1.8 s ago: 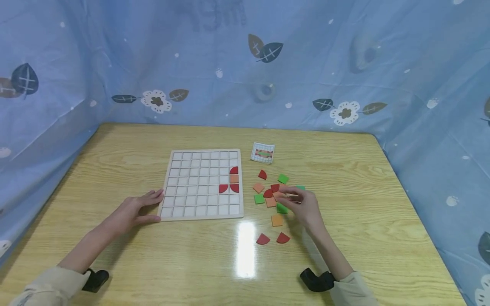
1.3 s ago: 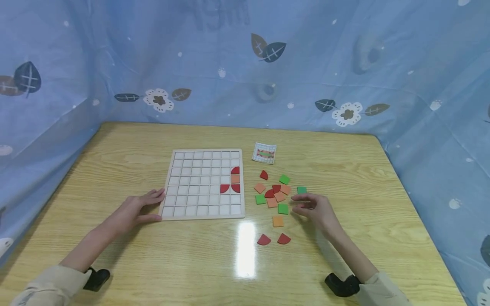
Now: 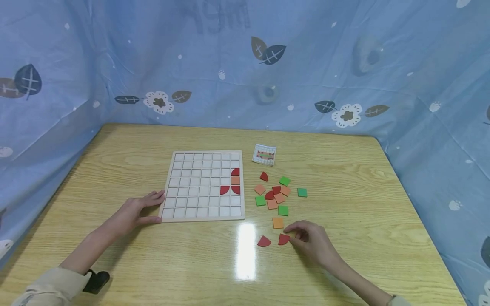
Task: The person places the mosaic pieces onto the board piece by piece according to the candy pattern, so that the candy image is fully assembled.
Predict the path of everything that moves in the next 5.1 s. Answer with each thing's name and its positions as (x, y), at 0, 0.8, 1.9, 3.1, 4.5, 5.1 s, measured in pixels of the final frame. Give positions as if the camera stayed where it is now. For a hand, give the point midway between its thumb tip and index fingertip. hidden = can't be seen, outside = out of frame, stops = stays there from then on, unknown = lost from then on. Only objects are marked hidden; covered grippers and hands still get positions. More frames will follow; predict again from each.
red quarter-circle tile: (283, 240) (291, 232) (291, 231) (290, 231) (266, 195) (244, 179)
right hand: (289, 239) (293, 233) (292, 234) (290, 235) (265, 198) (244, 181)

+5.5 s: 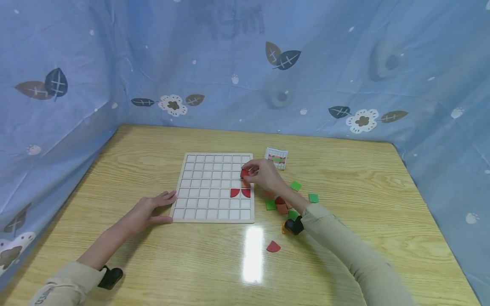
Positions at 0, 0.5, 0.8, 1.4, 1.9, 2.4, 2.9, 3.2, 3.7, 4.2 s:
red quarter-circle tile: (245, 173) (238, 171) (236, 172) stops
right hand: (244, 175) (237, 172) (235, 174) (234, 174) (235, 173) (238, 171) (239, 172) (238, 174) (243, 168) (272, 158)

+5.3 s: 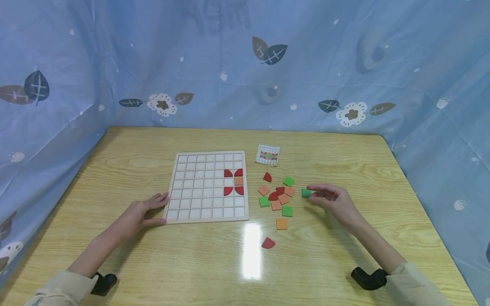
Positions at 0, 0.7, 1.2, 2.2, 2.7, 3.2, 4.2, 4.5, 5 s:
teal green square tile: (306, 193) (307, 193) (306, 191) (272, 190) (248, 186) (237, 182) (232, 181) stops
right hand: (312, 194) (313, 192) (311, 194) (276, 191) (252, 187) (240, 183) (234, 182) stops

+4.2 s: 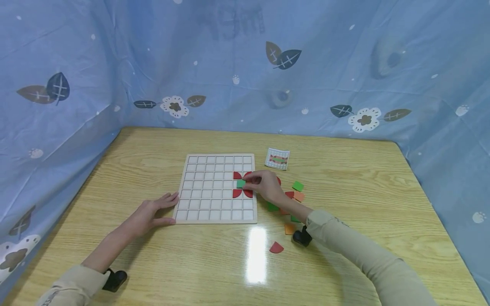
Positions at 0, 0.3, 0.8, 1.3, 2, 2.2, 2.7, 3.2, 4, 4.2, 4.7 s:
bright green square tile: (295, 219) (295, 219) (295, 219) (295, 219) (295, 219) (295, 219) (295, 219) (295, 219) (298, 216) (296, 214) (274, 203)
right hand: (243, 184) (243, 184) (241, 185) (241, 184) (246, 181) (256, 180) (294, 188) (304, 208) (301, 219) (300, 216) (279, 206)

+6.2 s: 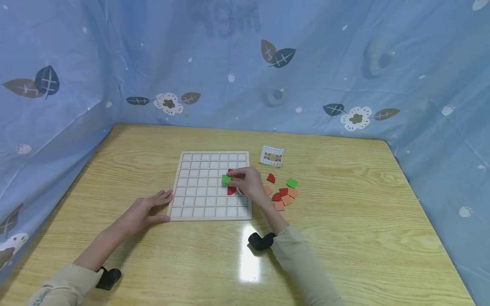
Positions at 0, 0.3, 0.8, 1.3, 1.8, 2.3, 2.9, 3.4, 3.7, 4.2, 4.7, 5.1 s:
right hand: (228, 180) (226, 180) (227, 182) (225, 182) (226, 180) (226, 181) (285, 180) (306, 185) (301, 183) (298, 178) stops

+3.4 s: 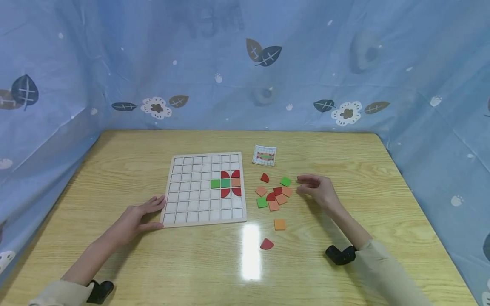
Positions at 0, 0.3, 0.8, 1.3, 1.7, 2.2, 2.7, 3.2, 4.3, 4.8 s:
bright green square tile: (286, 182) (286, 182) (287, 178) (288, 177) (286, 176) (275, 178) (256, 182) (234, 185) (208, 181) (208, 185)
right hand: (300, 184) (295, 181) (292, 176) (293, 179) (291, 177) (280, 180) (260, 185) (237, 188) (210, 183) (210, 185)

